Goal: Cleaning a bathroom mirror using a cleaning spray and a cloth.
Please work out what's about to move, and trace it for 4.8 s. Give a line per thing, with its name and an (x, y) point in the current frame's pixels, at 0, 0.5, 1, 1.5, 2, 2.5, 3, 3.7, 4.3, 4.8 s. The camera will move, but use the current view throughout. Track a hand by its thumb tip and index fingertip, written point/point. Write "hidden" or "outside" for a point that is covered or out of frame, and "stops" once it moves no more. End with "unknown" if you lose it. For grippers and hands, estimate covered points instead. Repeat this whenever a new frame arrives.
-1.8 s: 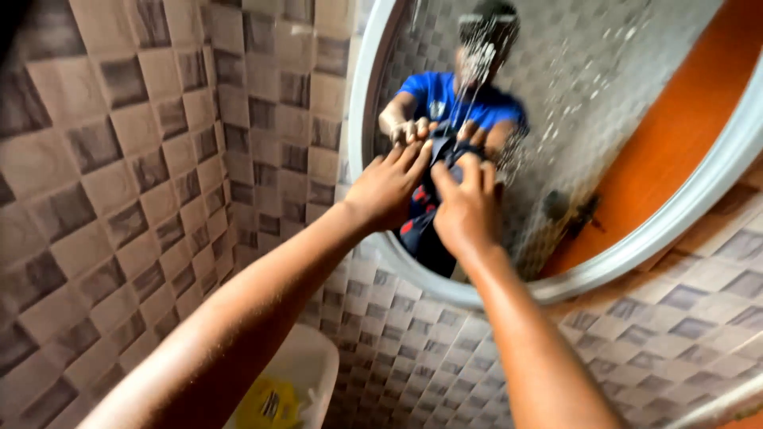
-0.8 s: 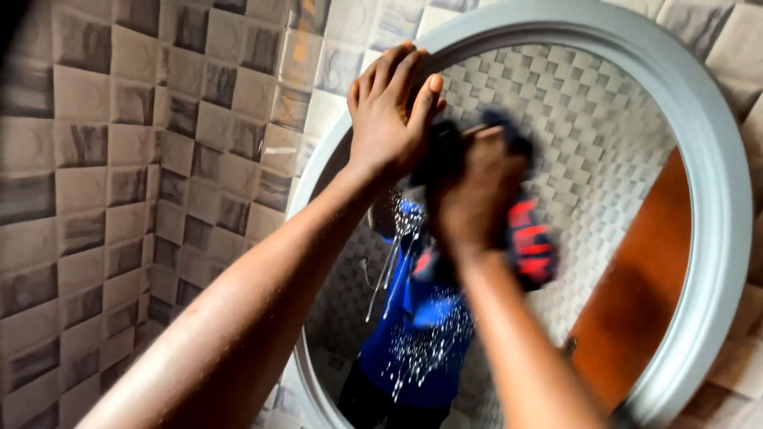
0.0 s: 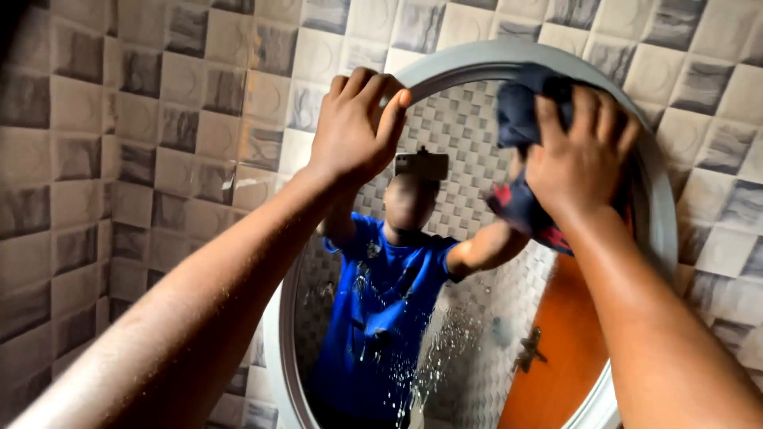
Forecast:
dark navy cloth with red lettering: (551, 149) (429, 225) (489, 172) (588, 171) (493, 187) (553, 153) (554, 158) (497, 138) (510, 153) (394, 204)
left hand: (402, 94)/(394, 92) (390, 111)/(395, 101) (457, 65)/(436, 37) (503, 76)/(470, 25) (483, 78)/(453, 27) (493, 118)/(487, 54) (611, 117)/(579, 79) (533, 113)/(555, 58) (542, 149)/(575, 113) (412, 214)/(429, 175)
right hand: (520, 145)/(533, 97) (383, 186)/(387, 162) (415, 147)/(419, 109) (566, 152)/(588, 111) (443, 151)/(445, 114) (532, 138)/(546, 92) (622, 128)/(611, 72) (591, 106)/(631, 68) (577, 128)/(621, 92) (570, 134)/(620, 96)

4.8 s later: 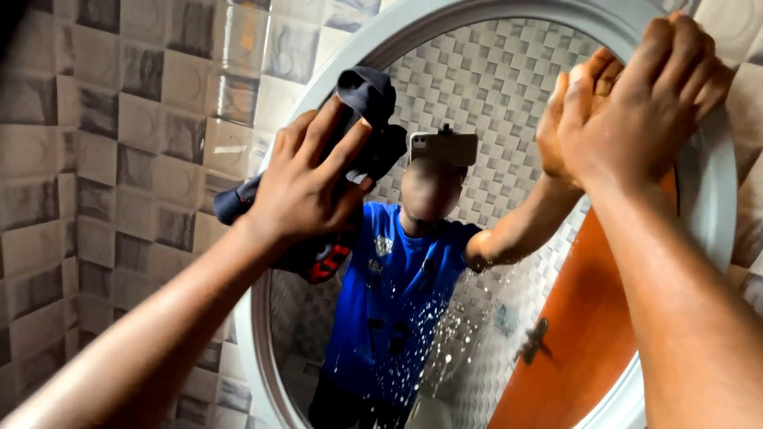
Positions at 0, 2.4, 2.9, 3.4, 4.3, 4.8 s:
dark navy cloth with red lettering: (328, 167) (300, 302) (391, 135) (404, 223) (425, 356) (381, 203)
left hand: (355, 181)/(373, 130) (311, 310)/(322, 274) (444, 131)/(473, 63) unknown

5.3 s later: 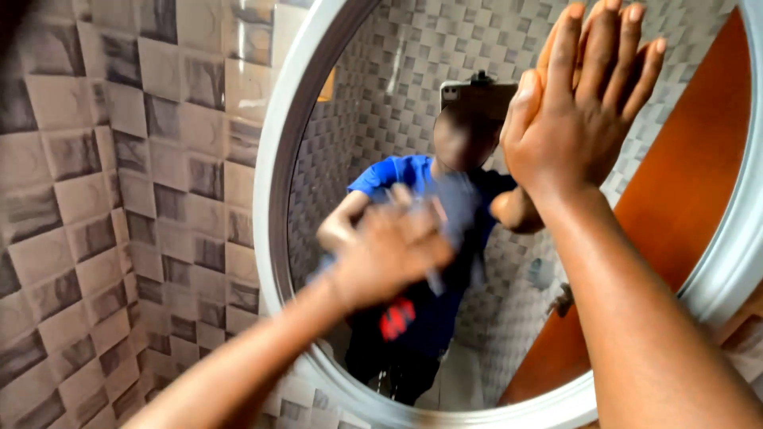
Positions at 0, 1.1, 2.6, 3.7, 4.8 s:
dark navy cloth with red lettering: (417, 250) (374, 61) (609, 96) (320, 229) (478, 66)
left hand: (421, 252)/(443, 241) (425, 57)/outside outside outside outside
right hand: (529, 70)/(577, 1) (518, 75)/outside (643, 57)/outside (272, 172)/(245, 152) (458, 23)/outside

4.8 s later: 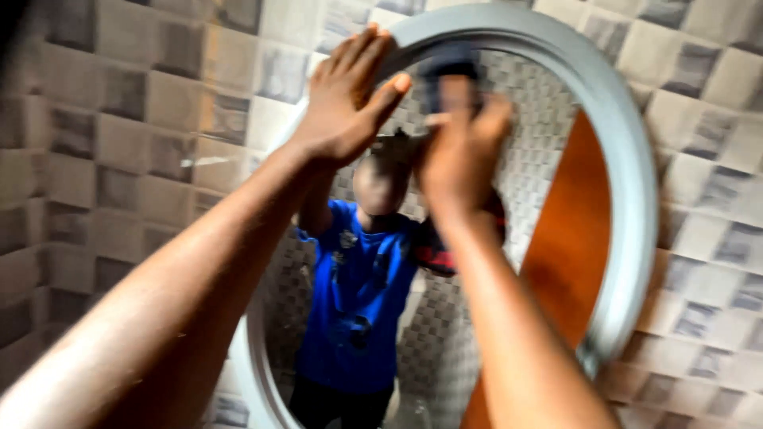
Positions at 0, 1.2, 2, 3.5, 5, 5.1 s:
dark navy cloth with red lettering: (459, 155) (420, 171) (337, 272) (364, 286) (408, 195) (459, 147)
left hand: (402, 89)/(378, 35) (389, 92)/(373, 47) (381, 95)/(376, 42) (409, 103)/(387, 42) (381, 91)/(385, 54) (376, 108)/(383, 57)
right hand: (443, 127)/(456, 95) (391, 120)/(406, 121) (309, 216)/(294, 200) (322, 265)/(303, 244) (408, 127)/(435, 94) (473, 90)/(496, 69)

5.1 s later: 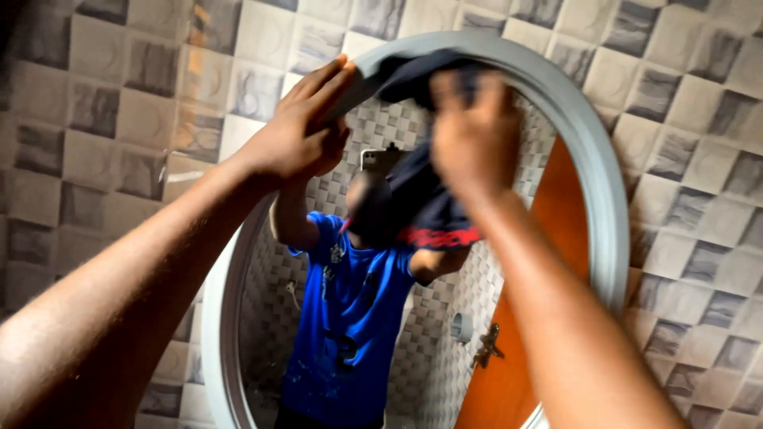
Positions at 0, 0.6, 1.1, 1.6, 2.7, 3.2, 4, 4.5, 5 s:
dark navy cloth with red lettering: (427, 155) (511, 190) (495, 183) (557, 335) (394, 277) (436, 215) (343, 266) (295, 325) (395, 211)
left hand: (343, 118)/(348, 68) (455, 178)/(458, 99) (489, 187)/(492, 118) (505, 185)/(511, 113) (304, 242)/(271, 194) (302, 226)/(289, 189) (315, 206)/(291, 169) (320, 206)/(313, 192) (300, 192)/(289, 164)
right hand: (437, 100)/(459, 79) (521, 149)/(539, 111) (520, 147)/(534, 107) (596, 310)/(632, 280) (368, 250)/(379, 234) (442, 164)/(456, 155) (356, 206)/(362, 191) (282, 317)/(279, 293) (397, 144)/(410, 147)

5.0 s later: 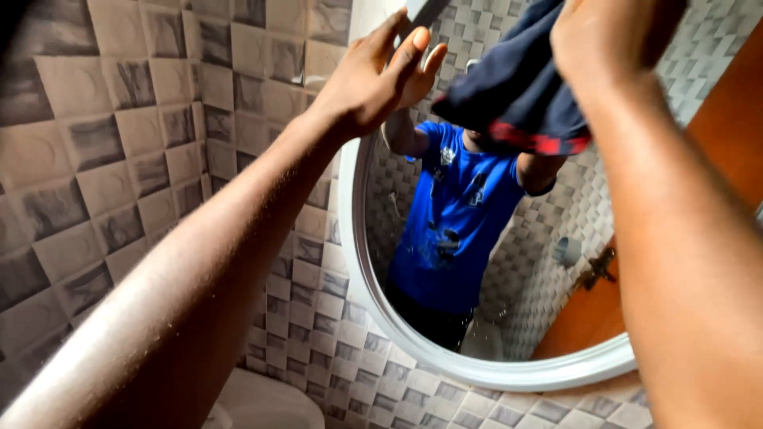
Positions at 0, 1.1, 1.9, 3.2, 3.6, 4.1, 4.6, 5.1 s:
dark navy cloth with red lettering: (525, 83) (442, 192) (383, 269) (505, 186) (557, 136) (626, 31) (592, 123) (605, 118)
left hand: (421, 39)/(407, 12) (435, 78)/(403, 10) (435, 86)/(408, 18) (446, 155)/(465, 92) (451, 146)/(461, 107) (446, 148)/(463, 113) (453, 148)/(467, 106) (457, 151)/(471, 104)
right hand: outside (460, 161)/(460, 143) (381, 284)/(359, 264) (471, 225)/(460, 206) (537, 146)/(504, 118) (582, 54)/outside (607, 122)/(595, 58) (564, 137)/(617, 69)

